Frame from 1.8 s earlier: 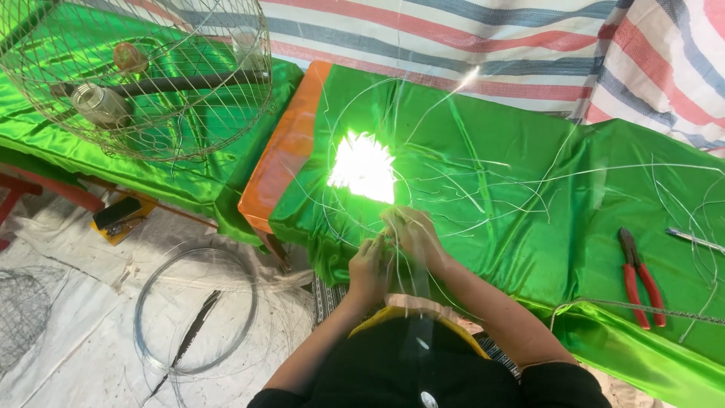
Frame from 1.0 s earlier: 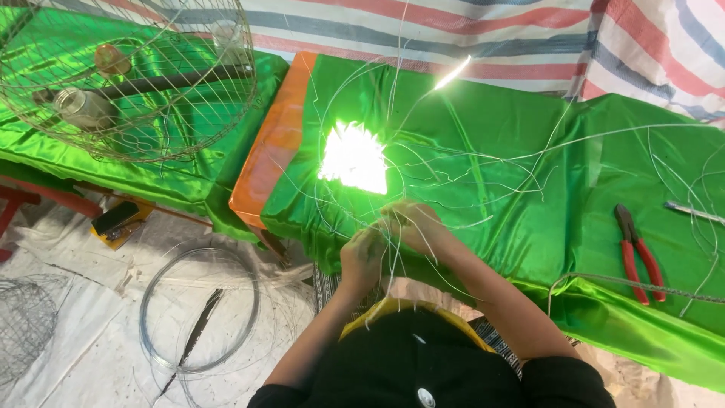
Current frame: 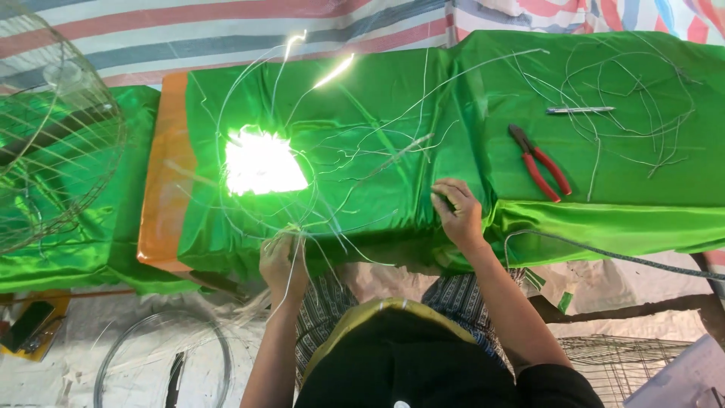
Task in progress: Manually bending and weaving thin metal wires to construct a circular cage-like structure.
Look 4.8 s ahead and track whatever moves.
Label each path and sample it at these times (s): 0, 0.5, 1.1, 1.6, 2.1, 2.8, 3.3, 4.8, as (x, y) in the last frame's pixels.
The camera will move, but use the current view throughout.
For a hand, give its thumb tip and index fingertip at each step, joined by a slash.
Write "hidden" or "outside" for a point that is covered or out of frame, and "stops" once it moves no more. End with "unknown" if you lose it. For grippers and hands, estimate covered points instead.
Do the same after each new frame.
partly woven wire frame: (278, 187) (274, 188) (258, 177) (242, 175) (228, 176) (169, 179) (144, 184) (316, 138)
green satin cloth: (442, 153) (442, 153) (442, 153) (442, 153) (442, 153) (435, 159) (431, 162) (418, 164)
left hand: (302, 235)/(298, 234) (298, 232)/(297, 228) (262, 225)/(276, 236) (243, 233)/(248, 224) (233, 227)/(240, 220) (160, 226)/(169, 221) (147, 212)/(154, 215) (299, 183)/(274, 163)
right hand: (436, 192)/(433, 185) (439, 188)/(437, 186) (404, 211)/(404, 201) (366, 222)/(362, 209) (363, 221)/(359, 197) (311, 269)/(286, 222) (280, 256)/(287, 210) (360, 143)/(361, 128)

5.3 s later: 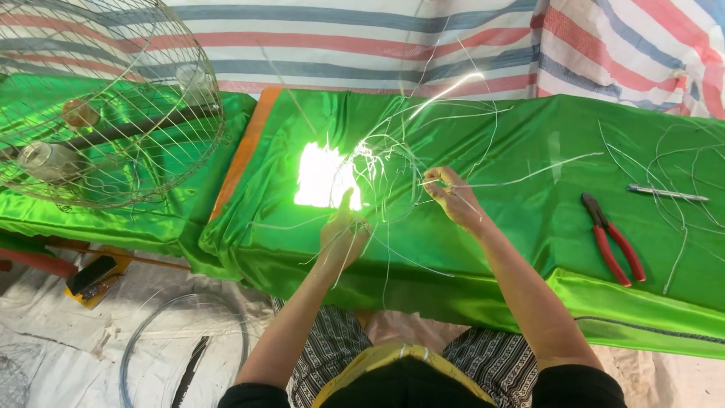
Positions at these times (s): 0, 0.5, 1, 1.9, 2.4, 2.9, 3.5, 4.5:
partly woven wire frame: (385, 181) (387, 189) (385, 191) (384, 200) (386, 204) (392, 202) (399, 200) (413, 191)
left hand: (368, 227)/(355, 191) (377, 223)/(366, 222) (362, 223)/(345, 192) (348, 256)/(356, 229) (358, 274)/(377, 251) (361, 261)/(382, 260) (363, 196)/(355, 195) (378, 206)/(375, 211)
right hand: (423, 184)/(424, 176) (406, 265)/(400, 260) (389, 261)/(373, 246) (420, 267)/(395, 249) (415, 275)/(391, 224) (386, 236)/(405, 195) (381, 216)/(394, 174) (421, 162)/(411, 147)

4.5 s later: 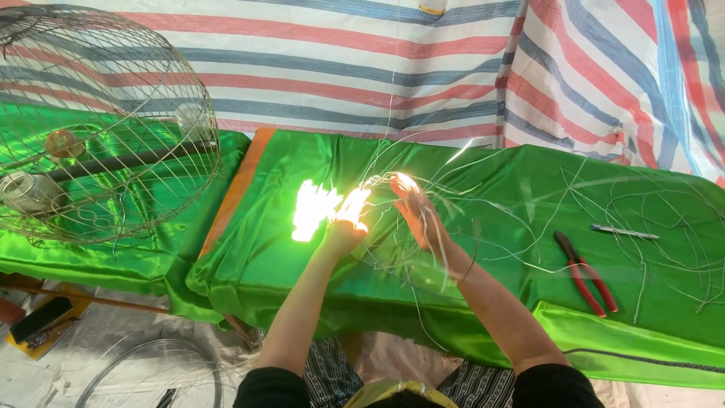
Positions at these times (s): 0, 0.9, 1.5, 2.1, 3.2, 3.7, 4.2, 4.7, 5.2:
partly woven wire frame: (397, 215) (393, 189) (387, 180) (391, 184) (391, 184) (389, 184) (391, 190) (388, 192) (378, 177)
left hand: (361, 230)/(357, 235) (358, 226)/(371, 194) (359, 228)/(373, 204) (344, 183)/(353, 155) (349, 146)/(346, 157) (338, 140)/(337, 153) (355, 147)/(356, 147) (315, 178)/(305, 167) (257, 201)/(256, 198)
right hand: (410, 188)/(396, 173) (395, 137)/(399, 112) (404, 99)/(379, 116) (404, 107)/(370, 136) (360, 144)/(368, 154) (365, 149)/(368, 154) (392, 232)/(383, 205) (403, 235)/(381, 216) (397, 219)/(373, 200)

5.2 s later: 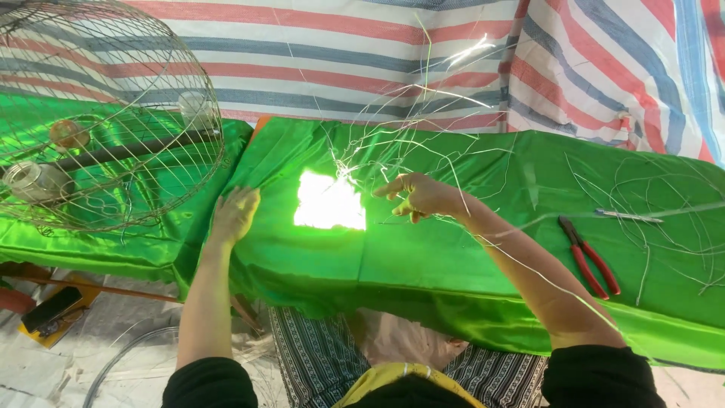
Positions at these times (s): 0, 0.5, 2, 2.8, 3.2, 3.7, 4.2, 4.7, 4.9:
partly woven wire frame: (379, 170) (376, 175) (366, 206) (362, 207) (361, 208) (369, 204) (364, 202) (357, 198) (356, 197)
left hand: (260, 194)/(258, 191) (226, 197)/(223, 177) (371, 251)/(364, 232) (374, 250)/(366, 248) (375, 250)/(366, 249) (368, 249)/(361, 252) (360, 246)/(357, 253) (353, 246)/(348, 249) (355, 245)/(350, 248)
right hand: (398, 211)/(374, 193) (397, 220)/(373, 200) (384, 241)/(371, 221) (378, 242)/(369, 236) (379, 233)/(391, 240) (386, 220)/(378, 207) (387, 218)/(363, 192) (388, 224)/(352, 199) (370, 222)/(360, 212)

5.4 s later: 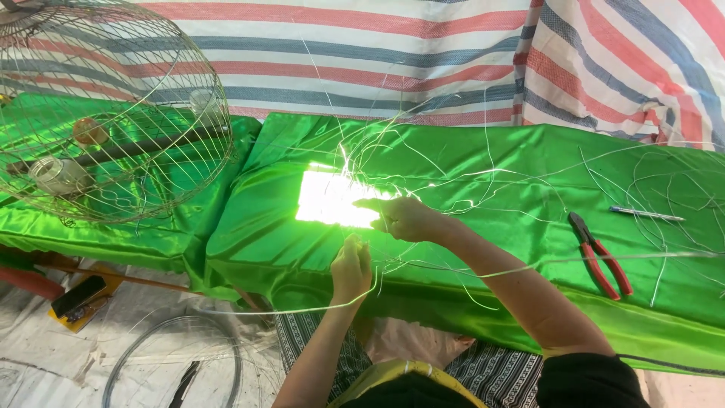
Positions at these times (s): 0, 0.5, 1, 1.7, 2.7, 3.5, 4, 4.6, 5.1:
partly woven wire frame: (365, 198) (362, 192) (362, 195) (362, 195) (360, 193) (365, 189) (371, 191) (362, 191) (346, 194)
left hand: (367, 244)/(362, 246) (356, 239)/(355, 240) (354, 245)/(334, 207) (358, 249)/(340, 203) (346, 239)/(324, 198) (340, 223)/(306, 198) (361, 234)/(322, 202) (341, 206)/(314, 182) (341, 205)/(313, 187)
right hand: (378, 222)/(355, 200) (388, 219)/(370, 215) (379, 218)/(352, 192) (366, 203)/(344, 179) (471, 169)/(442, 161) (566, 76)/(571, 71) (580, 71)/(588, 57) (528, 81)/(540, 52) (515, 184)/(519, 188)

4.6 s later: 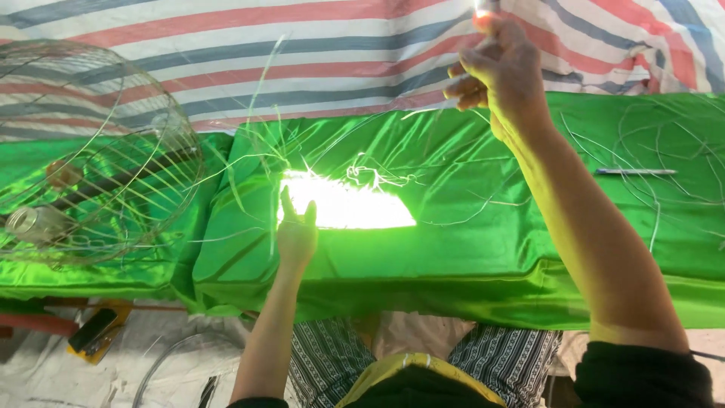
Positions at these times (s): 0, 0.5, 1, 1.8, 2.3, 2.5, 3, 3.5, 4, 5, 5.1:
partly woven wire frame: (323, 193) (318, 195) (317, 196) (320, 206) (322, 207) (321, 209) (326, 207) (328, 202) (330, 201) (326, 206) (326, 207)
left hand: (313, 208)/(284, 188) (314, 207)/(285, 193) (315, 209)/(286, 193) (315, 241)/(281, 210) (326, 251)/(333, 263) (315, 246)/(318, 265) (319, 242)/(323, 260) (323, 245)/(324, 253) (340, 241)/(327, 247) (324, 247)/(327, 251) (325, 249)/(327, 256)
right hand: (464, 54)/(476, 18) (460, 169)/(463, 173) (339, 243)/(341, 224) (336, 240)/(339, 247) (340, 248)/(340, 257) (335, 251)/(337, 257) (339, 252)/(339, 256) (341, 250)/(341, 257) (346, 263)/(339, 256) (340, 250)/(347, 271) (338, 249)/(348, 272)

